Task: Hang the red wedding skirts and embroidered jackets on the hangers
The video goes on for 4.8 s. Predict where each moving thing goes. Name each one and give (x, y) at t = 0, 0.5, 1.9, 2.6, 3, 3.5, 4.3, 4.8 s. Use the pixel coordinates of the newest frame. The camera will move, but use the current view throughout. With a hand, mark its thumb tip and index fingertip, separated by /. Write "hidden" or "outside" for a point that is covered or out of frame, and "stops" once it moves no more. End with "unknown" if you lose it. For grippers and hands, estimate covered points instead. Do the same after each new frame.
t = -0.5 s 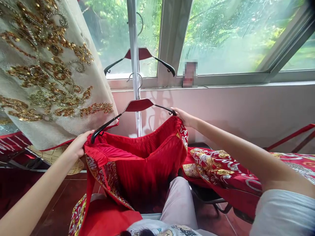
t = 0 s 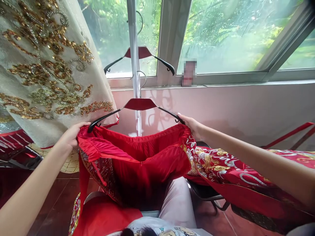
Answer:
red embroidered pleated skirt: (135, 170) (138, 165) (150, 159) (151, 154) (154, 152) (156, 145) (145, 151) (144, 153)
red and black hanger: (140, 104) (141, 104) (140, 103) (144, 101) (146, 100) (141, 102) stops
left hand: (92, 126)/(94, 125) (80, 97)/(78, 99) (125, 121)/(125, 122) (133, 108)/(126, 110) (135, 108)/(129, 109) (134, 109)/(126, 110) (110, 125)/(108, 129) (119, 117)/(113, 125)
right hand: (177, 115)/(177, 122) (176, 117)/(175, 124) (177, 115)/(178, 123) (180, 110)/(179, 119) (191, 122)/(185, 117) (188, 93)/(187, 94) (170, 115)/(166, 110) (169, 117)/(166, 115)

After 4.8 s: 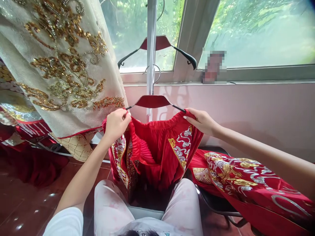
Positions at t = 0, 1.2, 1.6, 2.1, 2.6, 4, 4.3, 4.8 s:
left hand: (129, 114)/(122, 122) (148, 103)/(139, 108) (146, 104)/(137, 107) (139, 102)/(141, 98) (141, 104)/(143, 99) (135, 148)/(129, 139) (131, 146)/(129, 146) (138, 155)/(139, 151)
right hand: (184, 117)/(180, 115) (194, 100)/(199, 103) (186, 113)/(187, 118) (184, 112)/(187, 119) (196, 95)/(204, 108) (166, 153)/(162, 141) (174, 142)/(171, 136) (157, 153)/(158, 147)

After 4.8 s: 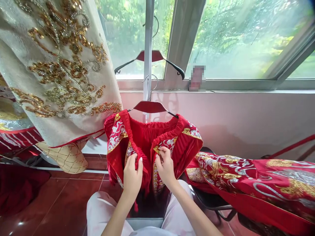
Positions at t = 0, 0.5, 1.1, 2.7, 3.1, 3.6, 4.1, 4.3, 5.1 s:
left hand: (140, 160)/(139, 155) (142, 151)/(139, 146) (120, 161)/(118, 159) (145, 179)/(149, 179) (147, 181)/(150, 182) (145, 184)/(148, 177) (145, 180)/(150, 179) (145, 181)/(150, 182) (147, 169)/(150, 170)
right hand: (158, 156)/(158, 150) (157, 161)/(158, 152) (162, 174)/(159, 170) (148, 176)/(149, 176) (151, 175)/(156, 176) (149, 179)/(151, 178) (149, 178)/(149, 181) (149, 175)/(150, 179) (149, 159)/(149, 164)

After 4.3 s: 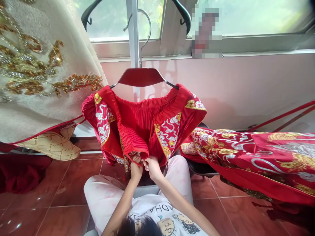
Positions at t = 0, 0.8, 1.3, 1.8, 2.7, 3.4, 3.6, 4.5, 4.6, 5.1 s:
left hand: (140, 160)/(144, 161) (141, 151)/(144, 151) (140, 148)/(143, 149) (140, 143)/(139, 139) (141, 140)/(143, 144) (143, 143)/(144, 145) (144, 139)/(146, 141) (141, 144)/(144, 145) (141, 146)/(144, 148) (145, 156)/(145, 160)
right hand: (143, 158)/(144, 161) (142, 144)/(142, 148) (141, 146)/(140, 153) (146, 136)/(148, 134) (157, 156)/(158, 164) (148, 133)/(147, 138) (147, 135)/(147, 143) (151, 133)/(153, 131) (149, 133)/(151, 134) (141, 148)/(140, 154)

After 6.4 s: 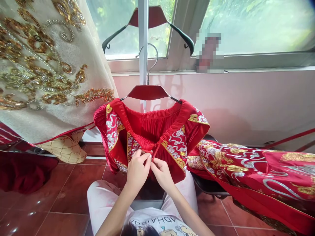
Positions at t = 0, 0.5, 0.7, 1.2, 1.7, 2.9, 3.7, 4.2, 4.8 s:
red embroidered pleated skirt: (149, 140) (150, 140) (150, 141) (149, 141) (148, 141) (147, 145) (149, 148) (145, 150) (147, 151)
left hand: (148, 156)/(152, 156) (146, 154)/(144, 157) (147, 155)/(142, 151) (136, 160)/(138, 160) (101, 173)/(124, 176) (101, 124)/(100, 127) (144, 124)/(144, 128) (141, 116)/(133, 117) (121, 114)/(122, 115)
right hand: (148, 162)/(151, 168) (147, 164)/(151, 172) (147, 162)/(151, 172) (148, 160)/(152, 169) (152, 157)/(159, 167) (190, 129)/(188, 129) (171, 125)/(164, 126) (176, 122)/(183, 121) (170, 135)/(166, 136)

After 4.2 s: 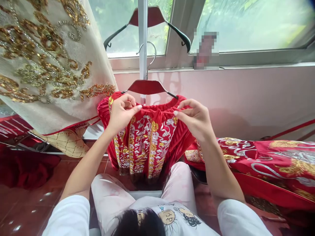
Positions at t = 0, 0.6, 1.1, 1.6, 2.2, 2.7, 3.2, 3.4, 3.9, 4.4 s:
red embroidered pleated skirt: (145, 139) (147, 140) (148, 140) (148, 142) (148, 140) (148, 139) (152, 135) (150, 135) stops
left hand: (141, 108)/(134, 109) (123, 107)/(124, 109) (142, 105)/(138, 109) (143, 109)/(143, 113) (121, 109)/(118, 101) (112, 101)/(114, 102) (117, 99)/(115, 104) (116, 97)/(115, 101) (114, 124)/(114, 127) unknown
right hand: (173, 113)/(179, 112) (168, 125)/(164, 127) (142, 104)/(140, 109) (148, 105)/(149, 113) (177, 107)/(175, 102) (186, 97)/(179, 95) (189, 99)/(183, 93) (186, 98)/(180, 94) (162, 89)/(161, 91) (160, 87)/(159, 91)

